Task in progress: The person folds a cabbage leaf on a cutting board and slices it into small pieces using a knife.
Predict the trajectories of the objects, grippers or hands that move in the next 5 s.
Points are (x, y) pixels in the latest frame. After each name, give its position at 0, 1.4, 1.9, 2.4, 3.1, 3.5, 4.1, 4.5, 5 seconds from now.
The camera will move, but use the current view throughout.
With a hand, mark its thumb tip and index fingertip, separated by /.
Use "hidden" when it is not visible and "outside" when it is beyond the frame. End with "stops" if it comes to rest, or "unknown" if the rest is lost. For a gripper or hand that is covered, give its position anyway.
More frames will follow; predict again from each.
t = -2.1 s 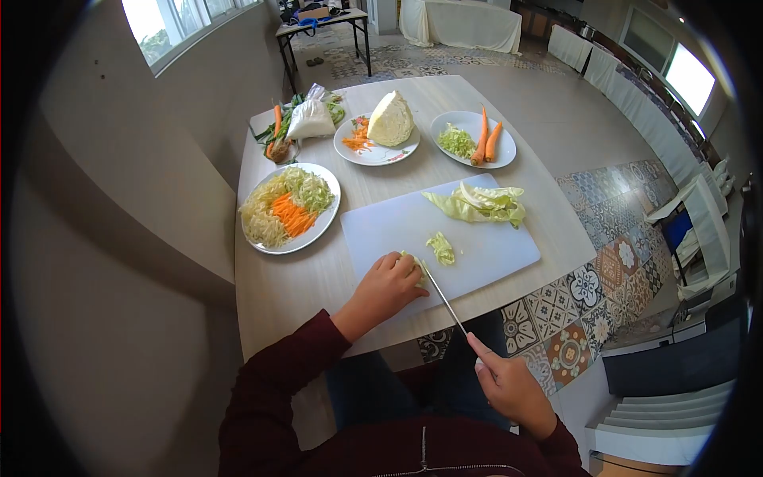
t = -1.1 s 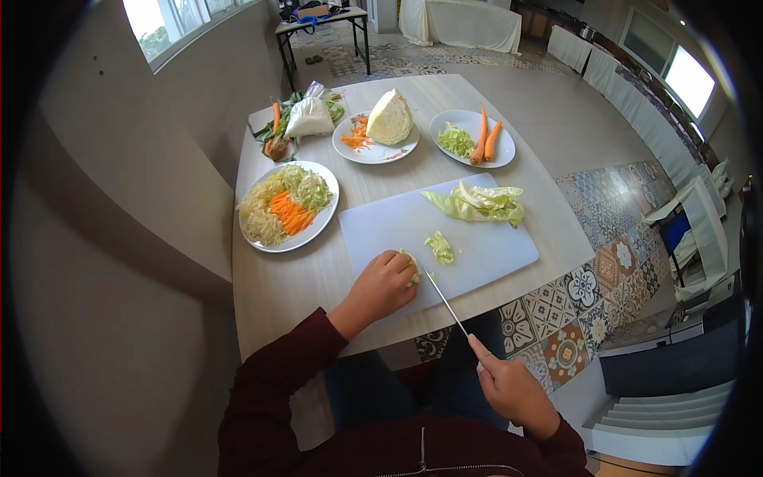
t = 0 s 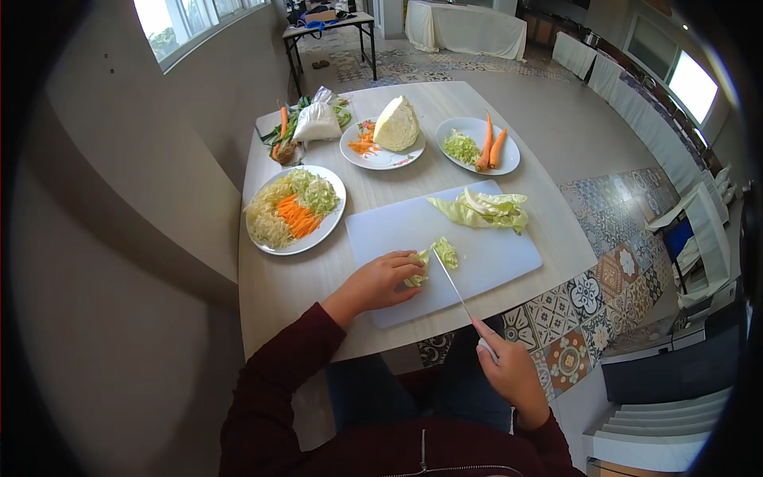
kitchen knife with white handle: (463, 303) (451, 300) (457, 296) (459, 303) (455, 305) (455, 304) (444, 292) (449, 297) (458, 304)
right hand: (482, 348)/(478, 316) (470, 343)/(464, 313) (472, 340)/(469, 310) (480, 348)/(474, 317) (478, 350)/(472, 320) (476, 348)/(468, 317) (458, 331)/(453, 304) (468, 342)/(463, 316) (476, 346)/(471, 319)

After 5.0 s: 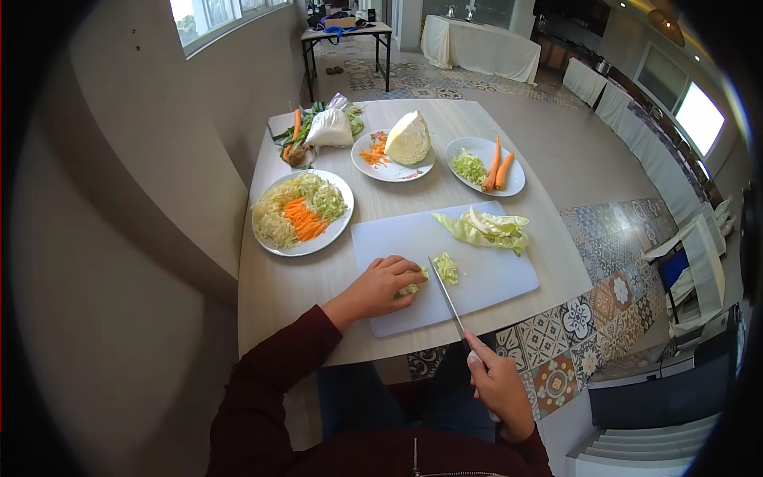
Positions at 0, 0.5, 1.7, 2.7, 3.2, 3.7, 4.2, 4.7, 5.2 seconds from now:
kitchen knife with white handle: (457, 318) (449, 318) (448, 323) (451, 326) (457, 317) (457, 317) (447, 321) (448, 325) (436, 300)
right hand: (471, 360)/(468, 334) (466, 361)/(463, 334) (460, 366)/(459, 337) (465, 371)/(463, 341) (469, 362)/(468, 335) (470, 362)/(468, 333) (463, 366)/(459, 337) (463, 368)/(458, 340) (446, 339)/(445, 309)

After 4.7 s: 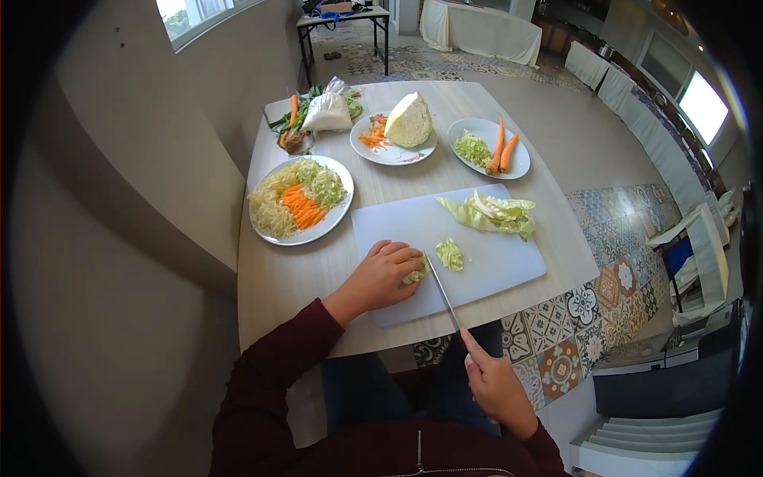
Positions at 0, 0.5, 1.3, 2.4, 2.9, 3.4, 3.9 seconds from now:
kitchen knife with white handle: (453, 315) (441, 288) (454, 317) (452, 309) (455, 315) (444, 295) (451, 314)
right hand: (469, 360)/(464, 330) (451, 329)/(450, 297) (467, 362)/(465, 331) (468, 356)/(466, 323) (471, 361)/(466, 329) (452, 336)/(454, 300) (462, 362)/(464, 326)

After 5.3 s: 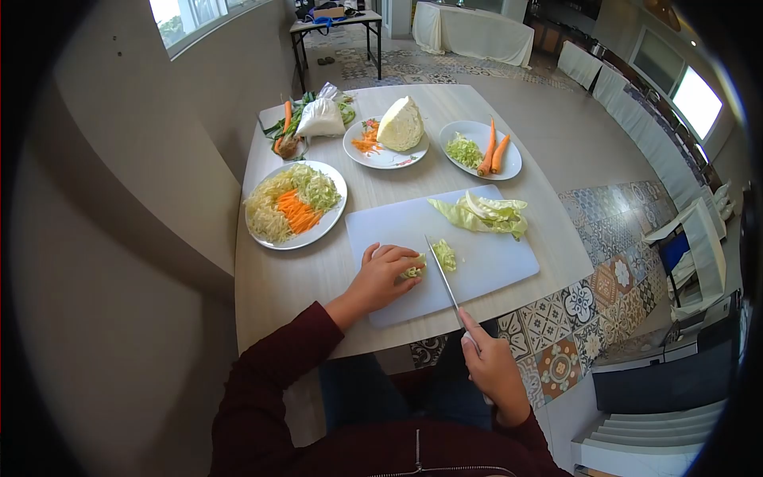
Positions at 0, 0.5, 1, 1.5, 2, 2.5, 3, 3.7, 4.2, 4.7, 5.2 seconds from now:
kitchen knife with white handle: (454, 299) (444, 308) (443, 311) (443, 318) (430, 287) (439, 309) (443, 302) (449, 292) (439, 306) (443, 309) (446, 311)
right hand: (466, 339)/(464, 308) (456, 351)/(455, 320) (447, 355)/(450, 321) (452, 361)/(452, 327) (434, 332)/(441, 296) (445, 354)/(449, 316) (454, 345)/(453, 313) (460, 334)/(460, 305) (453, 344)/(449, 315) (459, 349)/(454, 321) (463, 348)/(456, 320)

